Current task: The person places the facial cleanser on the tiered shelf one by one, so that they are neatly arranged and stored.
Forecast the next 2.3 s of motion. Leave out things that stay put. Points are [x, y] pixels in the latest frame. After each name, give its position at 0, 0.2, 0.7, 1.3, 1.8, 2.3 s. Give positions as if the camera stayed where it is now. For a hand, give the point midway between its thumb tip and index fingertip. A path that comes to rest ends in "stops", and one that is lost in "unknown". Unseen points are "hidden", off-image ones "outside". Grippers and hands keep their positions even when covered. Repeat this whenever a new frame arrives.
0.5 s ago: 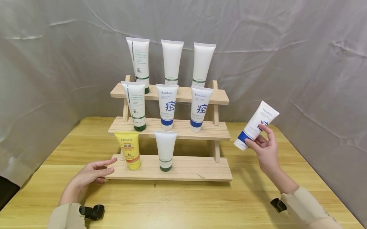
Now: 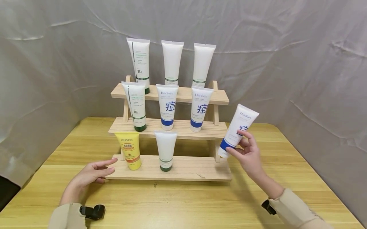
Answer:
white and blue facial cleanser tube: [237, 130] [227, 136] [206, 144] [200, 148] stops
right hand: [233, 140] [224, 145] [204, 153] [202, 161] [202, 165] [203, 165]

